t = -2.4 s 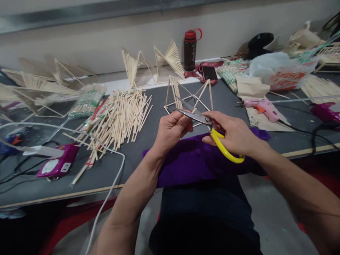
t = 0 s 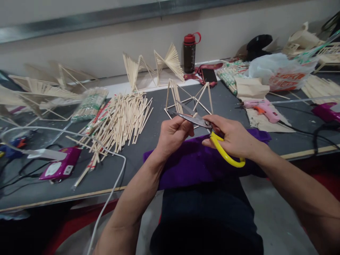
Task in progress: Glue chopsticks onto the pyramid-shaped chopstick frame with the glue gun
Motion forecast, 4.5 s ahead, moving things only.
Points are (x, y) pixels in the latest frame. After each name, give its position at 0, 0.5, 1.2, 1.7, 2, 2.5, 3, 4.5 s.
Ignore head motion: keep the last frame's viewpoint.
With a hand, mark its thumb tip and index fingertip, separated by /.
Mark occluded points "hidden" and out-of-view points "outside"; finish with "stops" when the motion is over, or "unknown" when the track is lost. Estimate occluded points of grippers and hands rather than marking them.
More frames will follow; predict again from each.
left hand: (194, 121)/(193, 133) (197, 120)/(193, 121) (194, 120)/(193, 132) (195, 121)/(194, 123) (194, 121)/(196, 126) (194, 121)/(194, 132) (194, 121)/(195, 125) (197, 124)/(197, 132)
right hand: (205, 140)/(201, 123) (211, 135)/(201, 121) (209, 137)/(201, 122) (212, 135)/(202, 120) (207, 142)/(202, 119) (212, 136)/(202, 123) (206, 142)/(202, 121) (207, 142)/(203, 123)

